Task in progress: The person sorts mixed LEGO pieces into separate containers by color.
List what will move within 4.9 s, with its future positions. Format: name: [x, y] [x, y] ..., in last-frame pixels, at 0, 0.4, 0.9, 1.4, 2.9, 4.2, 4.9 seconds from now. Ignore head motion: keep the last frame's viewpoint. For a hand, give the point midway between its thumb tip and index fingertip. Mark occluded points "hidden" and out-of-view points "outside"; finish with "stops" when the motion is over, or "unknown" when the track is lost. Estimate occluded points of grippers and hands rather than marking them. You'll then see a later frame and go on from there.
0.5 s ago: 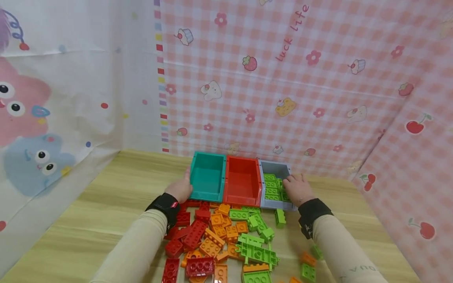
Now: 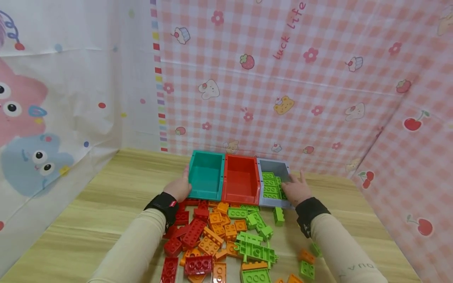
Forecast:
small green square brick: [315, 249] [315, 249] [320, 244] [307, 208] hidden hidden hidden
small green square brick: [266, 233] [266, 233] [266, 233] [266, 233] [266, 233] [280, 175] hidden
right hand: [282, 187] [288, 192] [308, 239] [297, 205] [275, 181] [277, 179] [272, 172]

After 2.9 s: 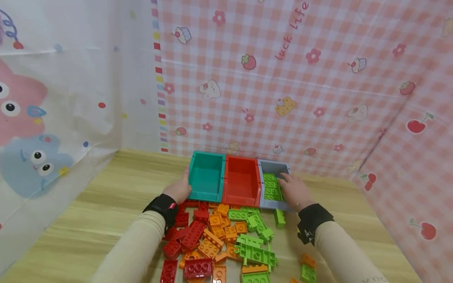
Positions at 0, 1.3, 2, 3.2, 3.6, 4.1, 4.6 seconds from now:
small green square brick: [267, 235] [281, 177] hidden [279, 176] stops
flat green rectangular brick: [251, 241] [251, 241] [251, 241] [251, 241] [249, 240] [259, 205] hidden
right hand: [276, 183] [278, 181] [273, 174] [252, 216] [250, 236] [261, 209] [271, 195]

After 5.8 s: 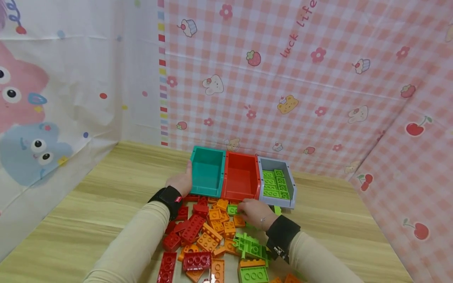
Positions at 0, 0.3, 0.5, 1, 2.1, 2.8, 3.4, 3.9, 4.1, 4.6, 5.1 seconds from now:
green rectangular brick: [234, 209] [235, 212] [237, 214] [274, 176] [272, 183] hidden hidden hidden hidden hidden hidden
chunky green brick: [256, 218] [256, 218] [256, 218] [256, 218] [256, 218] [258, 215] [265, 196] [267, 175] hidden hidden hidden
right hand: [237, 212] [239, 213] [240, 214] [272, 184] [271, 185] [255, 212] [262, 196] [266, 173] [264, 175] [255, 199] [249, 212]

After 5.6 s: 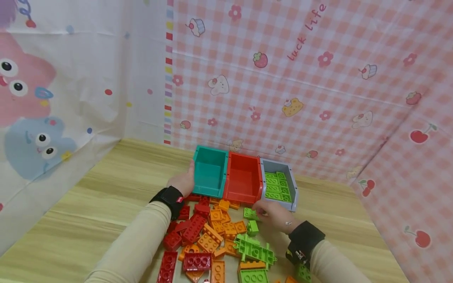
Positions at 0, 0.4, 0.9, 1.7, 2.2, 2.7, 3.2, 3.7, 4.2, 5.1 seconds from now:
flat green brick: [251, 213] [252, 214] [274, 182] [269, 177] hidden hidden hidden hidden hidden hidden
tall green brick: [278, 217] [278, 217] [278, 217] [278, 217] [278, 217] [278, 213] [280, 206] [274, 189] [273, 193] hidden
right hand: [251, 211] [252, 218] [270, 187] [264, 171] [272, 185] [274, 216] [283, 202] [271, 185] [263, 226] [265, 254]

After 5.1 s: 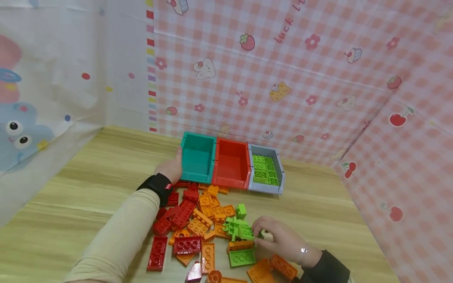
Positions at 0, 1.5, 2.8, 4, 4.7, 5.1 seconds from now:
large green rectangular brick: [242, 257] [242, 257] [262, 175] [261, 174] [261, 174] hidden
green rectangular plate: hidden [237, 221] [237, 221] [237, 221] [235, 217] [256, 184]
right hand: [252, 234] [251, 190] [263, 181] [244, 206] [239, 213] [260, 179]

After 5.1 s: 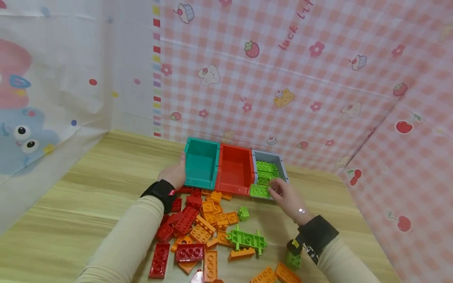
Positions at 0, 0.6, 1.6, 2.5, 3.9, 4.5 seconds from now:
green rectangular plate: [260, 191] [267, 159] [264, 168] stops
small green cube brick: [243, 213] [243, 213] [243, 213] [255, 207] [279, 186] [279, 186]
green four-stud brick: [294, 260] [294, 260] [294, 260] [294, 260] [294, 260] [297, 248]
right hand: [264, 186] [273, 156] [269, 217] [250, 203] [286, 233] [288, 237]

